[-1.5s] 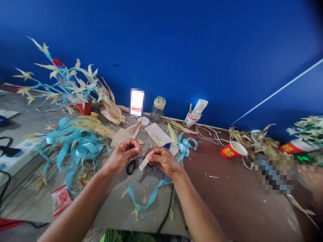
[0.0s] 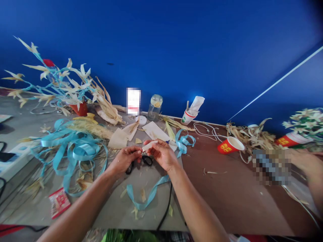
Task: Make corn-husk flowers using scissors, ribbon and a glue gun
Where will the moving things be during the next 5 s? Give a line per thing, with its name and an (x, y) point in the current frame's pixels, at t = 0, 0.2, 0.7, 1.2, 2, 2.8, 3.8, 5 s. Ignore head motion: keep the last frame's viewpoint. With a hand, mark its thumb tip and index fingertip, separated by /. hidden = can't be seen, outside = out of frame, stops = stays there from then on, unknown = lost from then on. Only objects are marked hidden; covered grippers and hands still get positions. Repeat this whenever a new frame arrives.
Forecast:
small corn-husk petal: (148, 146) (147, 148) (152, 145) (148, 149) (137, 136) (135, 135) (139, 139) (141, 143)
left hand: (144, 152)/(144, 154) (146, 153)/(145, 157) (142, 151)/(141, 151) (143, 154)/(145, 152) (135, 144)/(134, 143) (133, 143)/(132, 142) (138, 146)/(137, 145) (141, 148)/(142, 148)
right hand: (153, 143)/(150, 144) (151, 146)/(150, 148) (155, 142)/(155, 144) (151, 146)/(153, 149) (161, 136)/(160, 135) (150, 135)/(149, 134) (142, 143)/(143, 144) (143, 143)/(143, 146)

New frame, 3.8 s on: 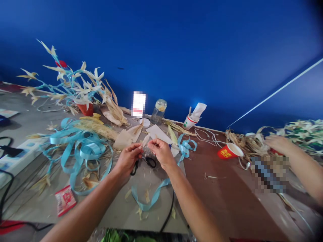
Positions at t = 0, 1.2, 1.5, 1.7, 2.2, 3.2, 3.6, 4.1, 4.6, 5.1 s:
blue glue gun: (166, 153) (166, 153) (166, 153) (166, 153) (166, 153) (184, 145) (171, 148) (157, 152) stops
white paper sheet: (158, 134) (158, 134) (158, 134) (158, 134) (158, 134) (157, 141) (156, 136) stops
right hand: (148, 145)/(149, 146) (149, 145)/(148, 148) (148, 145)/(148, 148) (148, 146)/(148, 148) (159, 143)/(160, 140) (178, 152)/(174, 148) (168, 156)/(163, 149) (154, 164)/(153, 156) (154, 162)/(154, 157) (155, 163)/(155, 160)

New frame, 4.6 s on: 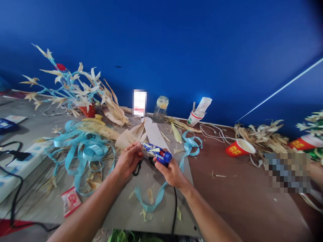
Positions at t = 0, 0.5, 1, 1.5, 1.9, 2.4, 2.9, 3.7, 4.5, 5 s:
small corn-husk petal: (143, 138) (144, 139) (144, 138) (144, 137) (144, 138) (144, 137) (143, 138) (149, 143) (152, 146) (151, 147)
blue glue gun: (158, 154) (159, 154) (159, 154) (161, 154) (160, 154) (165, 154) (168, 152) stops
left hand: (141, 145)/(140, 145) (142, 146)/(141, 146) (142, 145)/(141, 145) (142, 145)/(140, 145) (143, 146)/(141, 145) (143, 146)/(140, 145) (142, 145)/(140, 145) (148, 149)/(147, 149) (150, 152)/(148, 153) (148, 151)/(146, 154)
right hand: (156, 163)/(156, 157) (157, 163)/(157, 160) (157, 164)/(157, 158) (159, 163)/(158, 160) (158, 164)/(158, 161) (161, 162)/(161, 160) (166, 159)/(172, 155) (151, 147)/(148, 148) (150, 150)/(149, 152) (148, 152)/(148, 151)

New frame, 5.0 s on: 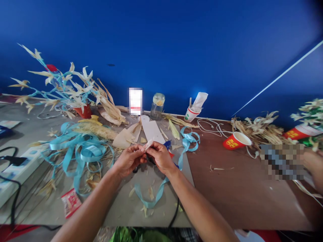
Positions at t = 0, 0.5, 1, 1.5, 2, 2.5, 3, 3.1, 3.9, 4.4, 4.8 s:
small corn-husk petal: (148, 145) (148, 141) (147, 144) (148, 145) (147, 147) (145, 142) (145, 140) (145, 140) (138, 139) (139, 138) (145, 143)
left hand: (146, 149)/(144, 152) (146, 147)/(145, 150) (147, 147)/(145, 149) (148, 148)/(147, 148) (148, 149)/(146, 150) (145, 147)/(143, 148) (145, 147)/(143, 148) (145, 148)/(144, 148) (140, 145)/(138, 146) (140, 145)/(138, 145) (145, 146)/(145, 147)

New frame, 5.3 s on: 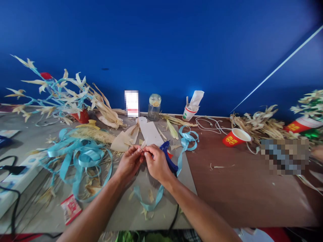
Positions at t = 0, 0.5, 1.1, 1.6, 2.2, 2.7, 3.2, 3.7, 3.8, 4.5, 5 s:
small corn-husk petal: (143, 145) (142, 143) (142, 143) (146, 147) (148, 149) (149, 150) (145, 150) (145, 147) (143, 145) (135, 138) (129, 137)
left hand: (143, 149)/(142, 149) (141, 148)/(139, 147) (140, 149)/(139, 148) (143, 150)/(143, 151) (144, 152)/(143, 152) (146, 155)/(145, 154) (144, 151)/(144, 152) (140, 149)/(140, 150) (140, 149)/(139, 149) (136, 146)/(134, 147) (130, 143)/(128, 145)
right hand: (147, 152)/(141, 153) (142, 157)/(138, 148) (142, 154)/(138, 150) (145, 148)/(146, 147) (153, 143)/(154, 148) (156, 140)/(156, 147) (162, 136)/(154, 144) (157, 140)/(152, 145) (152, 145)/(151, 146) (150, 148)/(152, 150) (155, 145)/(154, 147)

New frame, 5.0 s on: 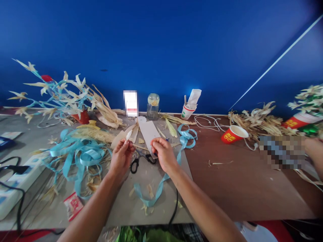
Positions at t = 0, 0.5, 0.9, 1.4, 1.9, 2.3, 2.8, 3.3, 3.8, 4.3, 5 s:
small corn-husk petal: (129, 136) (121, 135) (124, 133) (127, 134) (141, 134) (141, 137) hidden hidden hidden hidden hidden
wide corn-husk piece: (118, 139) (118, 139) (118, 139) (118, 139) (118, 139) (120, 140) (114, 135) (129, 143) (138, 133) (126, 136) (121, 139)
narrow corn-husk strip: hidden hidden hidden hidden hidden hidden hidden hidden hidden (149, 128) (149, 138)
left hand: (129, 141)/(128, 143) (126, 140)/(124, 142) (126, 140)/(124, 141) (129, 141)/(128, 142) (120, 141)/(119, 138) (118, 143)/(111, 134) (107, 138)/(102, 136) (119, 138)/(117, 136) (122, 137)/(127, 135) (126, 139)/(125, 138) (125, 141)/(119, 131)
right hand: (154, 143)/(153, 144) (146, 140)/(144, 138) (130, 135)/(128, 135) (126, 142)/(128, 142) (140, 134)/(142, 136) (142, 138)/(143, 140) (141, 139)/(142, 142) (141, 132)/(140, 135) (143, 137)/(146, 140) (150, 134)/(152, 131) (148, 143)/(150, 145)

